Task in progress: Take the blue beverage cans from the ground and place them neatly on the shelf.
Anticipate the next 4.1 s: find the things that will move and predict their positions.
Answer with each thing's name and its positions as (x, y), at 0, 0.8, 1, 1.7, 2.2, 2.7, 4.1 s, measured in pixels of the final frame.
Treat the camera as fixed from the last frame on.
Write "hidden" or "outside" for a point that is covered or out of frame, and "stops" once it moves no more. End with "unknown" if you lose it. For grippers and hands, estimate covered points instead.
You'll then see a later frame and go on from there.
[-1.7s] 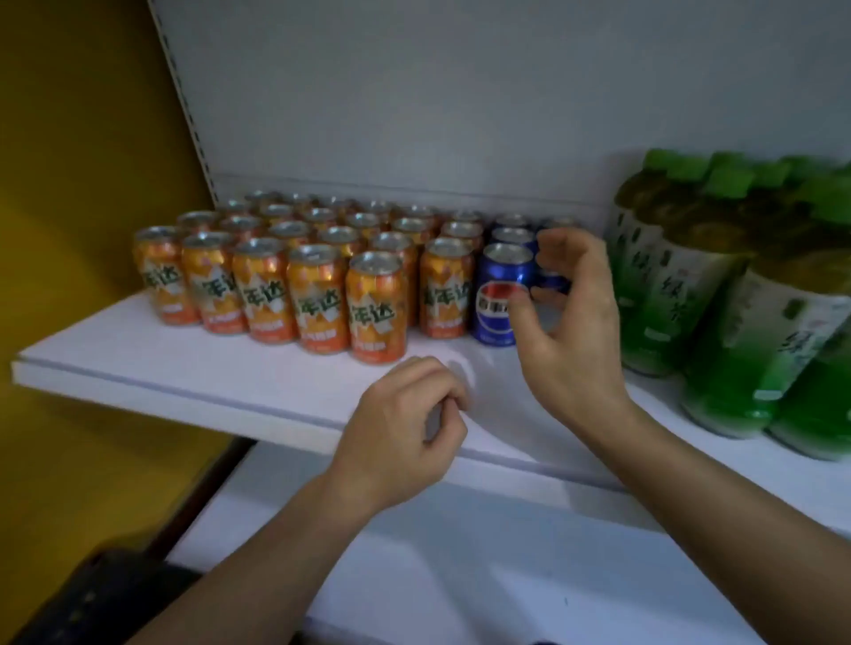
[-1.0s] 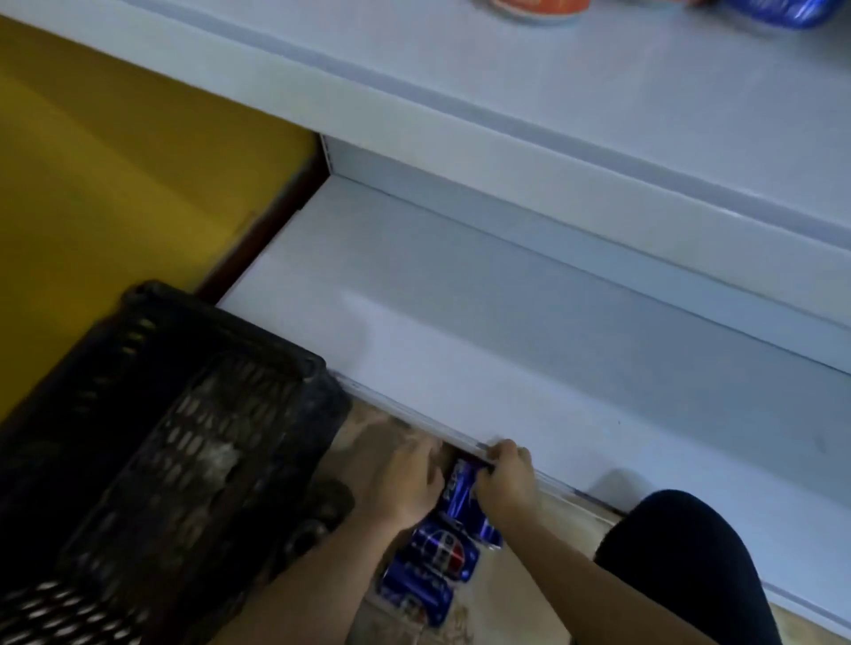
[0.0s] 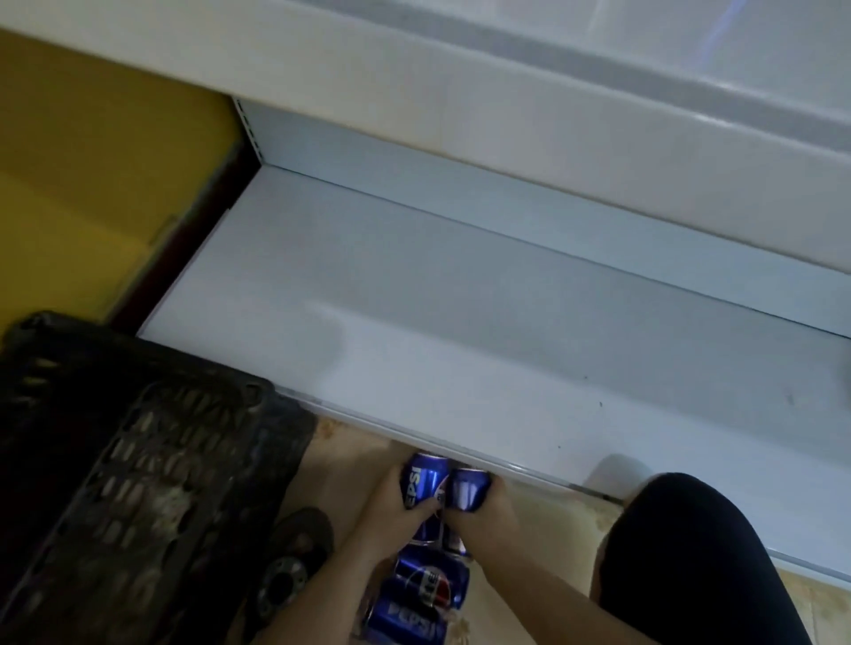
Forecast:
blue Pepsi can: (424, 484) hidden hidden outside outside outside outside
blue Pepsi can: (465, 496) hidden hidden hidden outside outside outside

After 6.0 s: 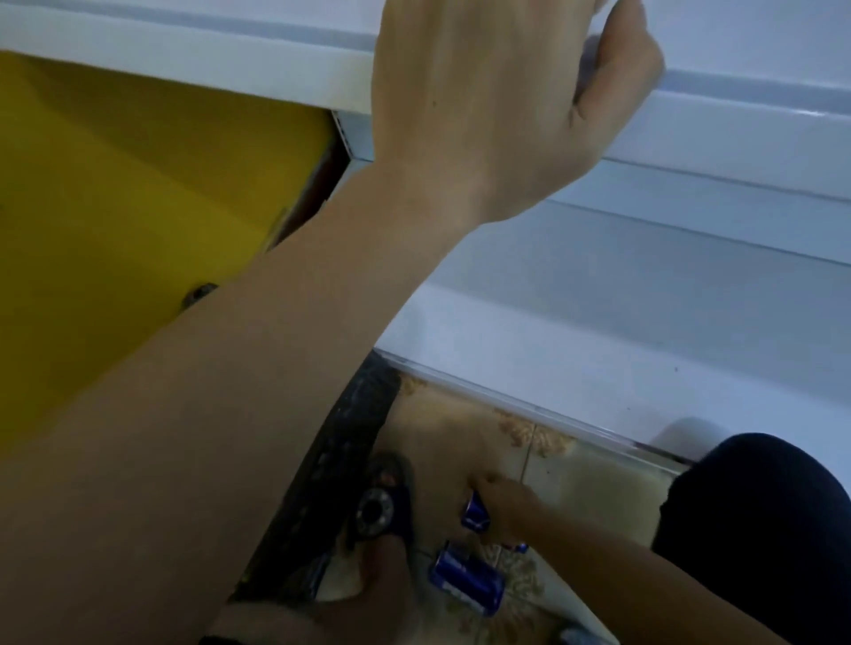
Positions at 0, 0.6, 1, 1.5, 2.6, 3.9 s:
blue Pepsi can: hidden (486, 389) outside outside outside hidden
blue Pepsi can: (467, 577) (467, 577) hidden hidden hidden (448, 574)

